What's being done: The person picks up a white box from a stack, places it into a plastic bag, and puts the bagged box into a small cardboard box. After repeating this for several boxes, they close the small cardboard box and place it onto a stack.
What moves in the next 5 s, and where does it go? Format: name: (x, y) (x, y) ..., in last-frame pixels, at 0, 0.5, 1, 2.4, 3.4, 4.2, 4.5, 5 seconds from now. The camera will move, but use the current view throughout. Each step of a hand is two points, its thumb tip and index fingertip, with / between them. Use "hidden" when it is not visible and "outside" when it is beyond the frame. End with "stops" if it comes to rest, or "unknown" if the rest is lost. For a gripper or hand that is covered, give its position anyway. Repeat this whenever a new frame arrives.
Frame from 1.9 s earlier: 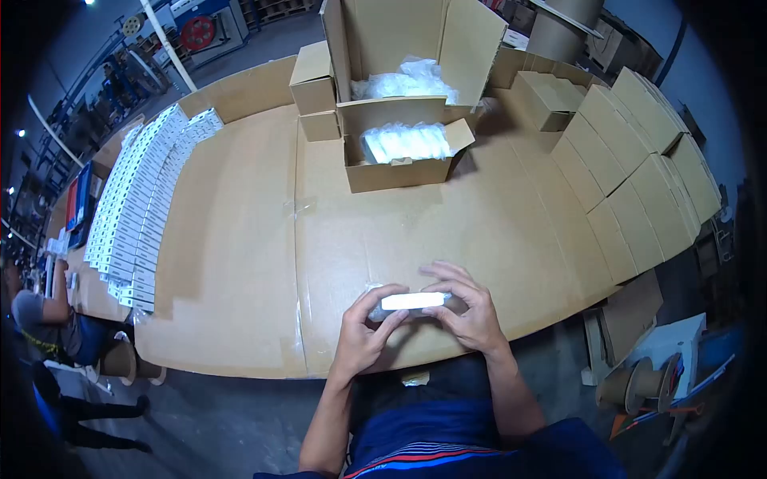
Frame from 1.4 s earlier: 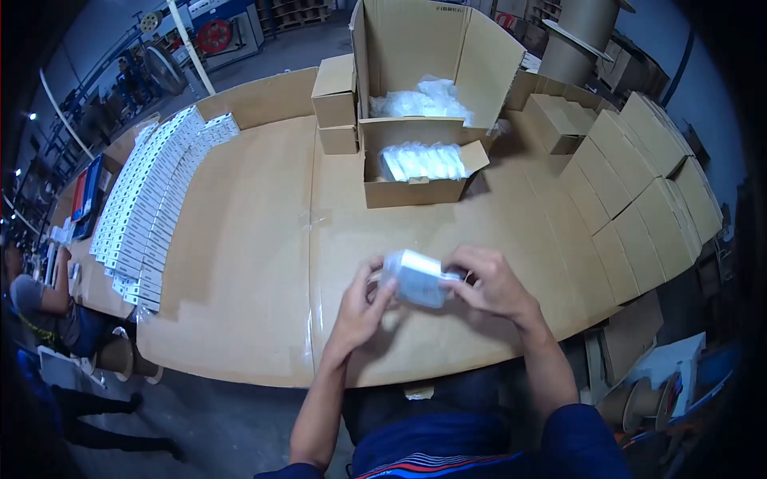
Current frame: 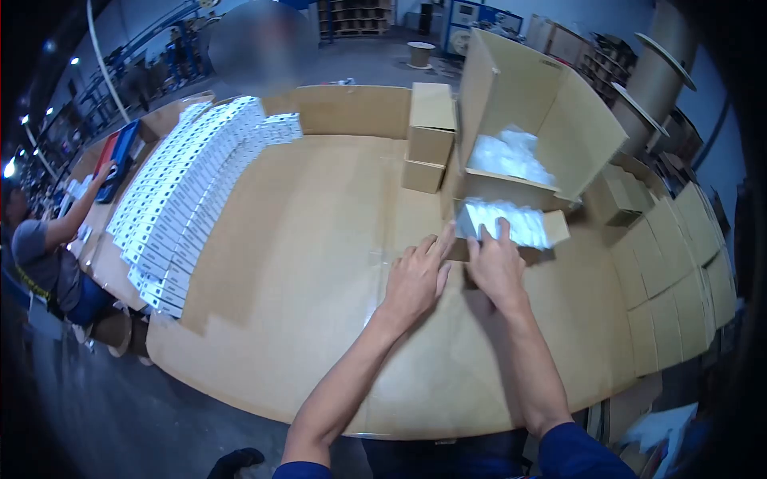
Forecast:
small white product box: (282, 121) (282, 121) (283, 123) (475, 226) (575, 127) (558, 125) (569, 113) (583, 268)
clear plastic bag: hidden hidden hidden hidden (531, 161) (530, 146) (548, 139) (565, 278)
left hand: (447, 269)/(447, 224) (285, 175)/(278, 159) (277, 143)/(277, 128) (483, 213)/(474, 198) (532, 145)/(526, 134) (520, 98)/(494, 90) (538, 105)/(532, 117) (537, 226)/(534, 246)
right hand: (474, 242)/(484, 231) (330, 166)/(326, 154) (302, 142)/(295, 127) (496, 228)/(485, 223) (579, 136)/(575, 123) (552, 127)/(552, 131) (568, 116)/(569, 126) (585, 288)/(574, 281)

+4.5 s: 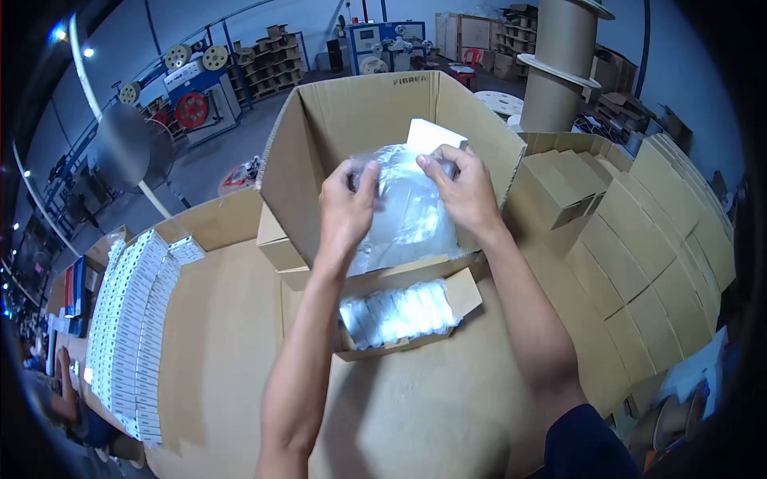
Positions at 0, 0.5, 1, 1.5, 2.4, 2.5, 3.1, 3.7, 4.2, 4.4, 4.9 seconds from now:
small white product box: (435, 143) (467, 477) outside outside outside outside outside outside outside outside outside
clear plastic bag: (401, 204) (402, 435) outside outside outside outside outside outside outside outside outside
left hand: (374, 165)/(376, 181) (322, 407)/(354, 405) outside outside outside outside/(337, 474) outside outside outside outside outside/(377, 471)
right hand: (418, 160)/(430, 169) (431, 447)/(431, 425) outside outside outside outside outside/(520, 467) outside outside outside/(428, 473) outside

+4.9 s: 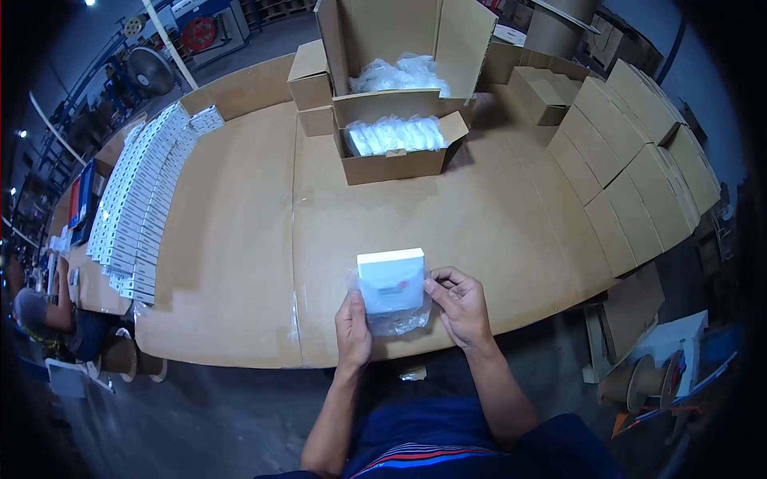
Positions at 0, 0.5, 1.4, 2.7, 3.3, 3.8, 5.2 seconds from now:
small white product box: (392, 283) (394, 292) (395, 297) (393, 269) (342, 122) (343, 139) hidden
clear plastic bag: (393, 302) (394, 290) (395, 291) (393, 270) (340, 123) (343, 137) hidden
left hand: (353, 295)/(369, 280) (346, 286)/(358, 257) (366, 281)/(384, 282) (379, 269)/(380, 249) (336, 173)/(329, 148) (330, 173)/(330, 149) (207, 124)/(202, 107)
right hand: (426, 285)/(425, 279) (417, 297)/(422, 263) (407, 316)/(402, 298) (411, 270)/(404, 254) (344, 128)/(352, 123) (340, 147)/(347, 146) (230, 124)/(221, 112)

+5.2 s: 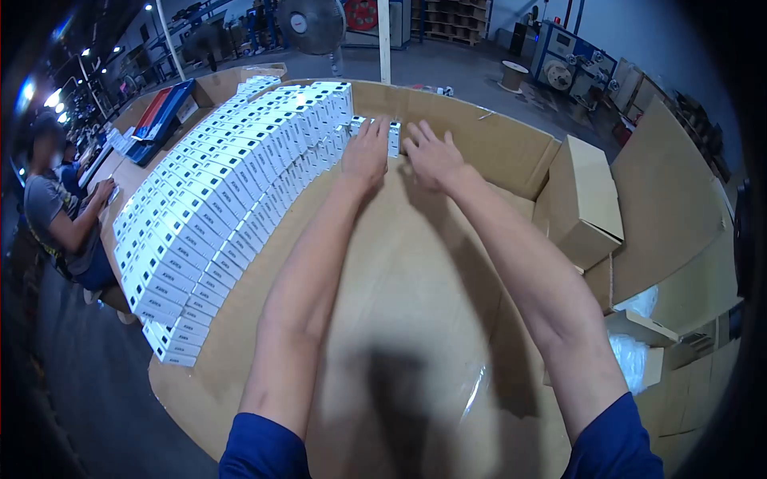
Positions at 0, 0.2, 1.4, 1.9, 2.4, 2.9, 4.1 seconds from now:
small white product box: (383, 134) (382, 142) (651, 398) (703, 271) (720, 286) outside outside
clear plastic bag: hidden hidden hidden (620, 260) (700, 299) outside outside
left hand: (381, 149)/(387, 120) (379, 147)/(384, 128) (679, 388)/(670, 388) (618, 239)/(621, 223) (704, 284)/(703, 271) unknown
right hand: (419, 174)/(411, 145) (427, 171)/(416, 140) (653, 401)/(648, 403) (695, 287)/(696, 265) (698, 321)/(712, 279) outside outside

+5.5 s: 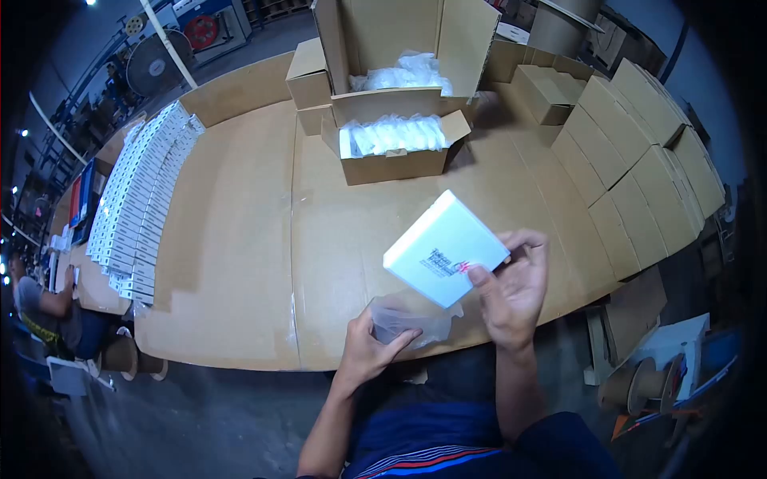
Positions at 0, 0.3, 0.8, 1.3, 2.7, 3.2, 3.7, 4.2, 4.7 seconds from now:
small white product box: (446, 249) (437, 272) (439, 261) (398, 272) (401, 289) (408, 289) (397, 293) (400, 309) (411, 304)
clear plastic bag: (413, 321) (407, 323) (410, 321) (402, 321) (401, 292) (405, 288) (397, 289) (397, 305) (411, 305)
left hand: (417, 330)/(403, 309) (413, 327)/(400, 304) (411, 329)/(398, 306) (411, 326)/(394, 298) (356, 291)/(365, 261) (391, 298)/(384, 269) (367, 283)/(381, 285) (361, 285)/(366, 276) (404, 314)/(404, 287)
right hand: (469, 270)/(506, 240) (459, 275)/(486, 248) (459, 256)/(473, 229) (426, 265)/(406, 259) (435, 286)/(433, 275) (420, 300)/(420, 276) (428, 304)/(422, 296) (417, 317)/(412, 297) (424, 312)/(416, 293)

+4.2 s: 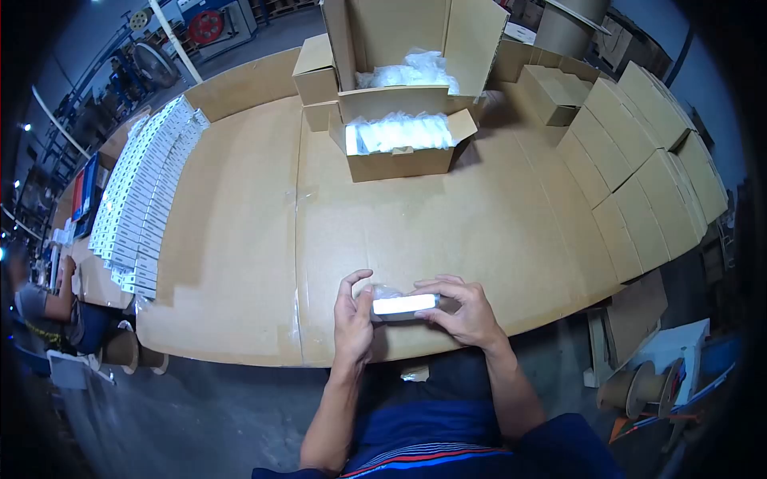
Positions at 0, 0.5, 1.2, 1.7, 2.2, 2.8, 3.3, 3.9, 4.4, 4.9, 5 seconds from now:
small white product box: (352, 140) (352, 140) (352, 140) (352, 140) (352, 140) (352, 140) (352, 140) (353, 147) (370, 245) (362, 249) (363, 248)
small white product box: (404, 307) (416, 302) (395, 248) (355, 116) (351, 118) (356, 125) (363, 134) (364, 145) (385, 243) (376, 249) (376, 248)
clear plastic bag: (352, 140) (352, 140) (352, 140) (352, 140) (352, 140) (352, 140) (352, 140) (353, 147) (370, 245) (362, 249) (363, 248)
clear plastic bag: (401, 303) (416, 303) (392, 249) (354, 112) (351, 114) (357, 121) (362, 133) (364, 145) (385, 243) (376, 249) (376, 248)
small cardboard box with flaps: (401, 150) (401, 150) (401, 150) (401, 143) (403, 144) (402, 145) (399, 145) (403, 149) (428, 237) (420, 248) (421, 247)
left hand: (366, 282)/(371, 273) (408, 312)/(409, 285) (374, 263)/(347, 209) (376, 168)/(339, 123) (373, 156)/(344, 130) (368, 162)/(346, 130) (375, 163)/(345, 127) (383, 164)/(359, 131) (353, 202)/(353, 191) (353, 193)/(358, 198) (342, 198)/(347, 191)
right hand: (421, 315)/(417, 295) (428, 310)/(421, 291) (424, 250)/(425, 237) (363, 130)/(366, 110) (349, 136)/(352, 123) (343, 160)/(358, 126) (338, 159)/(360, 127) (459, 129)/(457, 150) (498, 214)/(497, 241) (497, 230)/(492, 259) (492, 237)/(491, 256)

